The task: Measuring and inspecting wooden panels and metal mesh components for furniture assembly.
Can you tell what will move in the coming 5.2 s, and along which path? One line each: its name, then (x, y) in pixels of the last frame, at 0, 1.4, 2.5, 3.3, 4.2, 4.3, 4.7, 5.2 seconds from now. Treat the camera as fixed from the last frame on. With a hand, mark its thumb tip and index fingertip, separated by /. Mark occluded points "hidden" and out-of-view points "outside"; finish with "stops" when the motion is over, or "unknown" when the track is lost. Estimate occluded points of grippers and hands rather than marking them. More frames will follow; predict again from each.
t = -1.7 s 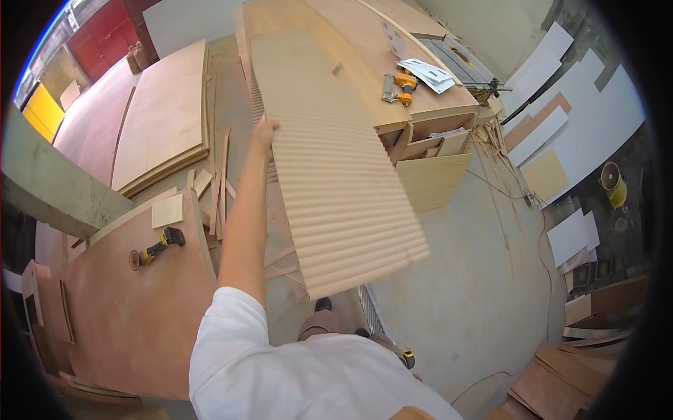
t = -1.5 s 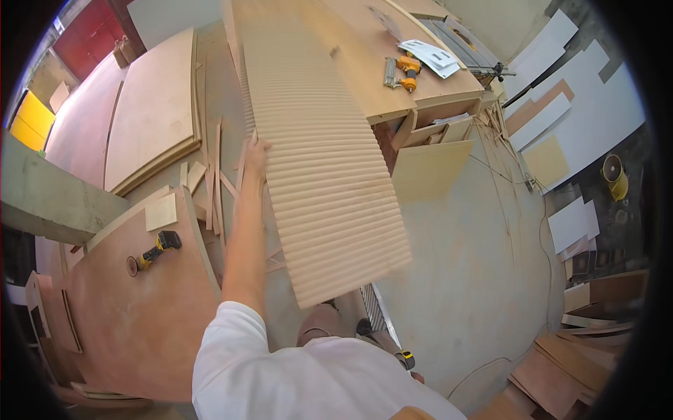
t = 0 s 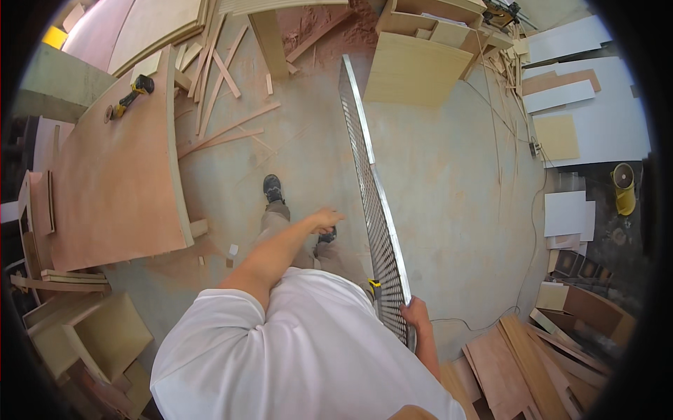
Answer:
perforated metal mesh panel: (376, 215) (147, 198) (101, 176) (145, 231) (129, 216) (134, 211) (147, 199) (138, 196)
left hand: (344, 218)/(338, 211) (177, 261)/(166, 201) (54, 256)/(61, 234) (64, 272)/(68, 253) (89, 267)/(96, 265) (100, 265)/(108, 264) (118, 259)/(124, 263) (184, 252)/(195, 254)
right hand: (403, 306)/(408, 302) (536, 393)/(602, 336) (38, 245)/(45, 229) (144, 135)/(158, 120) (187, 180)/(200, 170) (192, 181)/(201, 171) (193, 185)/(203, 175) (249, 264)/(261, 263)

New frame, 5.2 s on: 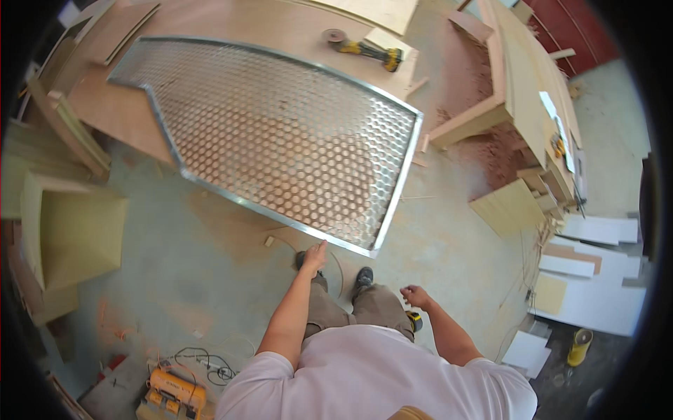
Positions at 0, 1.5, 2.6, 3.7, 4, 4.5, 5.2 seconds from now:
left hand: (325, 240)/(324, 247) (344, 246)/(335, 254) (424, 289)/(420, 292) (456, 186)/(437, 185) (430, 220)/(421, 224) (454, 114)/(446, 116) (407, 68)/(399, 71)
right hand: (403, 290)/(404, 292) (410, 163)/(411, 167) (488, 203)/(486, 205) (504, 184)/(501, 187) (506, 186)/(504, 190) (539, 129)/(538, 128) (520, 108)/(524, 112)

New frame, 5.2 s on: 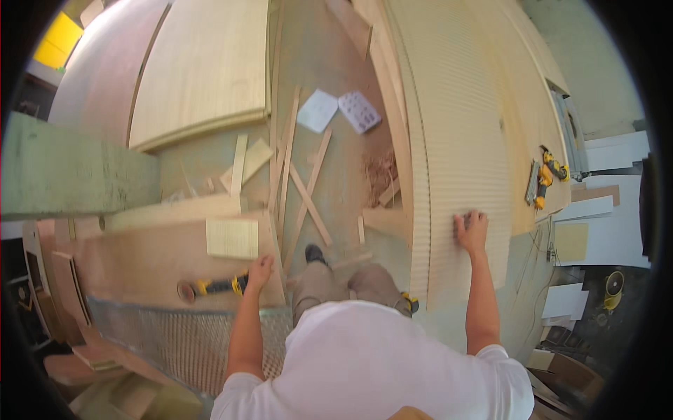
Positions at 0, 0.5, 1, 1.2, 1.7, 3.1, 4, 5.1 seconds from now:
printed drawing sheets: (339, 111) (339, 111) (339, 111) (339, 111) (339, 111) (344, 126) (332, 112) (354, 190)
single white paper sheet: (402, 60) (402, 60) (402, 60) (402, 60) (402, 60) (234, 22) (231, 42) (222, 155)
left hand: (272, 259)/(270, 257) (246, 174)/(244, 176) (246, 130)/(245, 138) (253, 91)/(253, 100) (237, 21)/(239, 26) (336, 110)/(338, 108) (328, 90)/(331, 93) (356, 174)/(365, 182)
right hand: (459, 217)/(469, 216) (446, 138)/(451, 144) outside outside outside (236, 14)/(235, 15) (238, 24)/(237, 27) (243, 147)/(242, 155)

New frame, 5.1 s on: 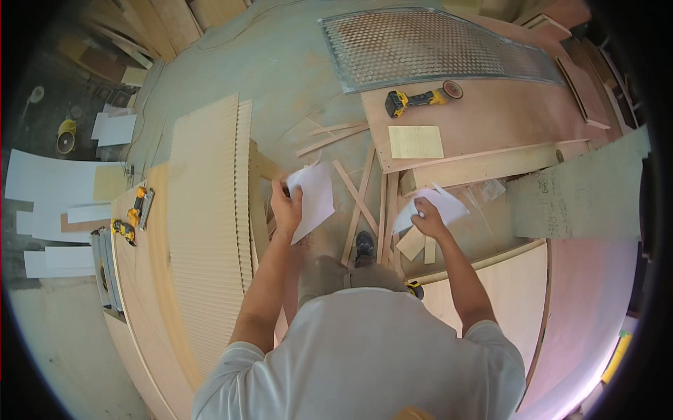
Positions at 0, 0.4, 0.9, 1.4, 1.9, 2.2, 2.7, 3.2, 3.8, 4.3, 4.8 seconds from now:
printed drawing sheets: (310, 199) (302, 134) (296, 75) (328, 64) (338, 64) (338, 61) (356, 43) (369, 66) (385, 82) (416, 114) (405, 143)
single white paper sheet: (433, 208) (300, 138) (313, 60) (327, 51) (337, 39) (333, 34) hidden hidden hidden hidden hidden
small plywood piece: (415, 142) (415, 142) (415, 142) (415, 142) (415, 142) (415, 142) (415, 142) (415, 142) (415, 142) (399, 175) (430, 150)
left hand: (298, 186)/(290, 180) (283, 119)/(290, 121) (283, 53)/(292, 55) (316, 26)/(325, 32) (329, 36)/(334, 44) (329, 37)/(330, 44) (360, 33)/(367, 31) (374, 41)/(377, 52) (379, 55)/(381, 60) (421, 85)/(422, 90) (416, 119)/(434, 121)
right hand: (414, 217)/(414, 211) (334, 194)/(333, 193) (309, 51)/(301, 52) (378, 39)/(376, 40) (379, 71)/(382, 74) (370, 70)/(376, 74) (345, 62)/(354, 72) (363, 88)/(372, 97) (395, 128)/(397, 142) (382, 155)/(388, 187) (403, 144)/(426, 163)

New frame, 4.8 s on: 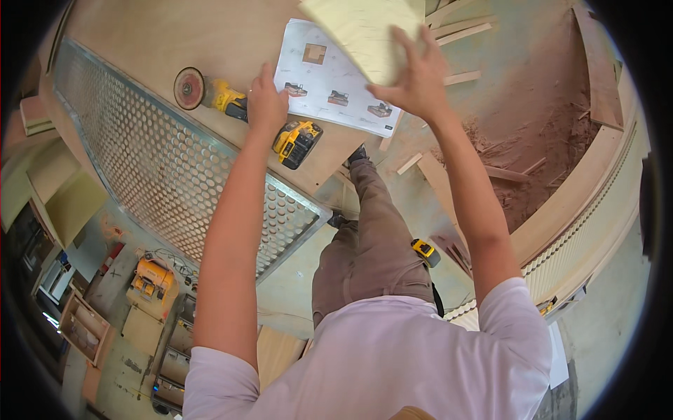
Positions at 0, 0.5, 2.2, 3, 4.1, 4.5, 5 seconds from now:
small plywood piece: (363, 31) (309, 51) stops
left hand: (286, 92)/(265, 66) (266, 153)/(244, 138) (258, 196)/(246, 184) (105, 404)/(99, 395) outside outside outside
right hand: (375, 86)/(397, 29) (394, 60)/(410, 47) (388, 218)/(396, 226) (557, 385)/(591, 315) unknown

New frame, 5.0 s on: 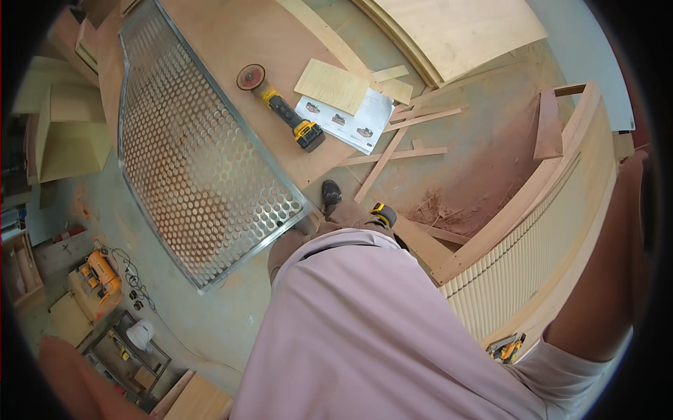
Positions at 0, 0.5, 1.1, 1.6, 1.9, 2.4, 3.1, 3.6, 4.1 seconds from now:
left hand: (50, 283)/(59, 237) (176, 210)/(178, 194) (258, 237)/(259, 242) (253, 260)/(256, 272) (250, 244)/(253, 252) (259, 254)/(260, 256) stops
right hand: (562, 69)/(538, 45) (448, 127)/(443, 127) (396, 179)/(397, 188) (390, 183)/(392, 191) (386, 177)/(389, 187) (391, 193)/(392, 200) (389, 186)/(390, 194) (389, 195)/(390, 202) (388, 193)/(389, 200)

